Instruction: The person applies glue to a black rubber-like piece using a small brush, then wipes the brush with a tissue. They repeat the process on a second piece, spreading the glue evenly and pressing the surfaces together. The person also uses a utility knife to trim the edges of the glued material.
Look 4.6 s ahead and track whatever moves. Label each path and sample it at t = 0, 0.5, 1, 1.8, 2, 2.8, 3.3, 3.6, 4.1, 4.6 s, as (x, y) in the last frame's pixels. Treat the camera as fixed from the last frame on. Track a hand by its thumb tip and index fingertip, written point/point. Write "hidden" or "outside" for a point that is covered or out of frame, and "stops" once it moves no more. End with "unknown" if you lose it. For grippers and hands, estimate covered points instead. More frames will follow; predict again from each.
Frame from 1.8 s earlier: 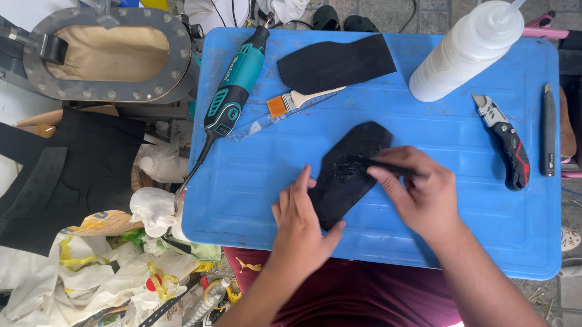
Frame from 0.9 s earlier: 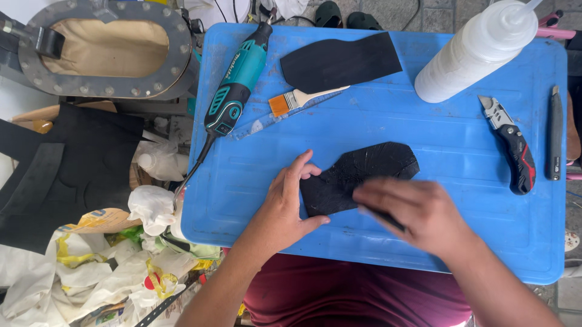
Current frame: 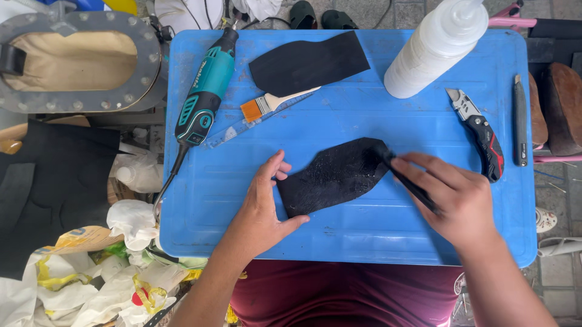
black rubber sole piece: (333, 176) (335, 177) (333, 180) (337, 167) (337, 175) (336, 172) (341, 170) (342, 171) stops
small black glue brush: (409, 184) (433, 212) (419, 188) (341, 211) (351, 210) (391, 162) (418, 165) (418, 169) (419, 167) (422, 166)
left hand: (309, 222)/(278, 153) (307, 220)/(275, 151) (304, 220)/(279, 149) (307, 220)/(285, 150) (307, 219)/(284, 151) (303, 219)/(285, 152) (301, 189)/(299, 146) (308, 198)/(306, 160) (311, 201)/(313, 158) (291, 182)/(307, 157)
right hand: (405, 186)/(400, 169) (416, 217)/(406, 202) (427, 198)/(402, 174) (342, 209)/(326, 193) (326, 220)/(324, 205) (385, 170)/(386, 170) (420, 167)/(403, 147) (419, 169)/(402, 149) (421, 167)/(404, 151) (424, 164)/(407, 150)

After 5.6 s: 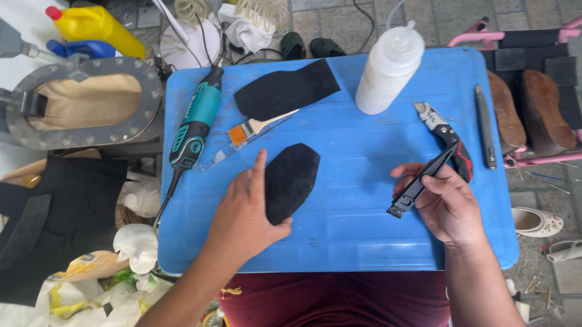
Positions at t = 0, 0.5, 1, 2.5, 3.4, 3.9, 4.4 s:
black rubber sole piece: (290, 182) (461, 125) (469, 63) hidden (452, 72) stops
small black glue brush: (421, 181) (513, 209) (499, 207) (400, 197) (321, 193) (335, 194) (338, 186)
crumpled white tissue: (136, 246) (136, 246) hidden (291, 173) (297, 230) (302, 235) (298, 228)
left hand: (291, 223)/(258, 147) (452, 169)/(423, 79) (446, 96)/(462, 14) (305, 197)/(289, 183) (302, 205)/(288, 202) (316, 206)/(295, 213) (311, 205)/(299, 207)
right hand: (430, 178)/(416, 171) (520, 212)/(507, 207) (509, 208)/(506, 201) (416, 202)/(413, 194) (321, 199)/(318, 187) (319, 199)/(315, 202) (327, 190)/(331, 185)

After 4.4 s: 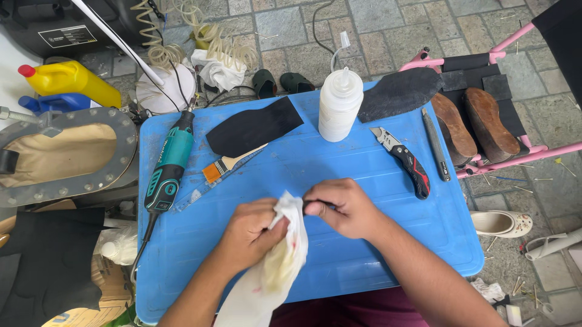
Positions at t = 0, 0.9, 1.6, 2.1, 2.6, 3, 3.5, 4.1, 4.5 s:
black rubber sole piece: (254, 128) (254, 128) (254, 128) (254, 128) (254, 128) (254, 128) (254, 128) (254, 128) (267, 119)
small black glue brush: (314, 204) (306, 213) (313, 199) (291, 220) (304, 203) (315, 192) (316, 181) (336, 181) (344, 172)
crumpled white tissue: (282, 250) (277, 258) (282, 213) (273, 236) (127, 272) (85, 297) (115, 295) stops
left hand: (290, 225)/(279, 229) (285, 234)/(286, 232) (277, 214)/(278, 192) (261, 223)/(263, 207) (94, 258)/(84, 251) (80, 310)/(61, 286) (310, 180)/(305, 167) (297, 145)/(292, 141) (273, 149)/(264, 98)
right hand: (304, 209)/(307, 204) (306, 216)/(306, 208) (305, 207)/(305, 196) (291, 221)/(288, 227) (305, 203)/(303, 211) (313, 193)/(309, 189) (314, 191)/(309, 174) (333, 170)/(331, 167) (341, 169)/(331, 162)

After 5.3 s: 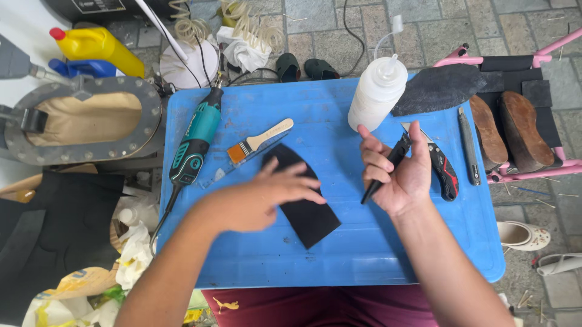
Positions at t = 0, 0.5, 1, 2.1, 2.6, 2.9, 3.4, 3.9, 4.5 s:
small black glue brush: (387, 168) (371, 145) (411, 148) (370, 145) (375, 144) (383, 147) (393, 163) (400, 182) (408, 210)
white squeeze bottle of glue: (376, 94) (386, 90) (387, 117) (341, 123) (347, 121) (352, 124) (358, 142) (364, 161) (372, 188)
left hand: (275, 214)/(328, 202) (301, 182)/(292, 151) (286, 184)/(281, 159) (292, 190)/(278, 170) (292, 189)/(277, 169) stops
right hand: (421, 120)/(361, 127) (410, 97)/(346, 106) (393, 134)/(391, 119) (336, 139)/(346, 124) (340, 136)/(357, 115) (347, 138)/(365, 118) (355, 154)/(367, 138) (362, 174)/(371, 161) (372, 201)/(378, 186)

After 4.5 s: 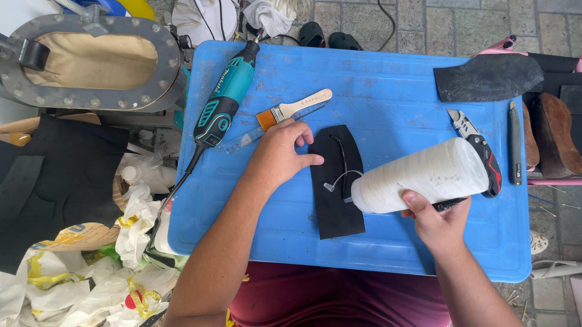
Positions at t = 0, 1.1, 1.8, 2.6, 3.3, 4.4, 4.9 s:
black rubber sole piece: (336, 183) (336, 183) (337, 186) (333, 197) (336, 198) (352, 203) (358, 203)
small black glue brush: (447, 203) (394, 145) (420, 163) (388, 136) (395, 129) (415, 149) (413, 159)
white squeeze bottle of glue: (419, 176) (417, 89) (425, 66) stops
left hand: (320, 164)/(307, 144) (322, 163)/(316, 134) (337, 171)/(338, 147) (331, 182)/(333, 153) (333, 182)/(332, 154) (335, 188)/(318, 165) (331, 192)/(314, 167)
right hand: (409, 190)/(416, 175) (444, 90)/(397, 88) (416, 170)/(421, 158) (391, 135)/(393, 127) (392, 129)/(394, 125) (404, 145)/(407, 143) (405, 161)/(408, 157)

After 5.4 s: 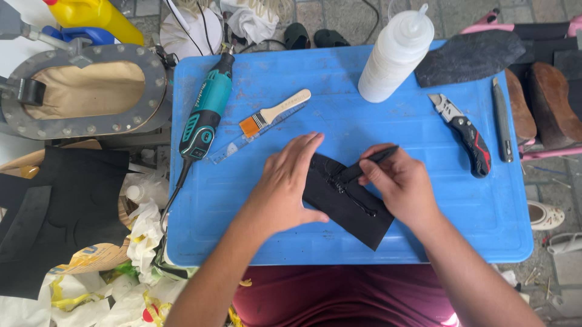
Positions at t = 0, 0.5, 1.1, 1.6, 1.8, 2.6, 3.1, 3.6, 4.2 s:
black rubber sole piece: (346, 200) (345, 196) (341, 195) (337, 196) (333, 192) (321, 211) (323, 218) (325, 215) (336, 215)
small black glue brush: (366, 164) (376, 169) (416, 157) (392, 176) (396, 174) (412, 170) (351, 198) (402, 171) (386, 144)
left hand: (325, 220)/(317, 137) (312, 216)/(322, 143) (312, 216)/(311, 147) (314, 225)/(291, 163) (315, 226)/(282, 172) (345, 277)/(269, 219) (307, 271)/(289, 165) (295, 260)/(304, 160) (356, 230)/(307, 158)
right hand: (368, 165)/(368, 160) (387, 163)/(386, 157) (412, 159)/(412, 154) (408, 166)/(414, 161) (396, 171)/(401, 166) (404, 165)/(413, 160) (359, 196)/(362, 188) (392, 171)/(398, 164) (381, 145)/(385, 140)

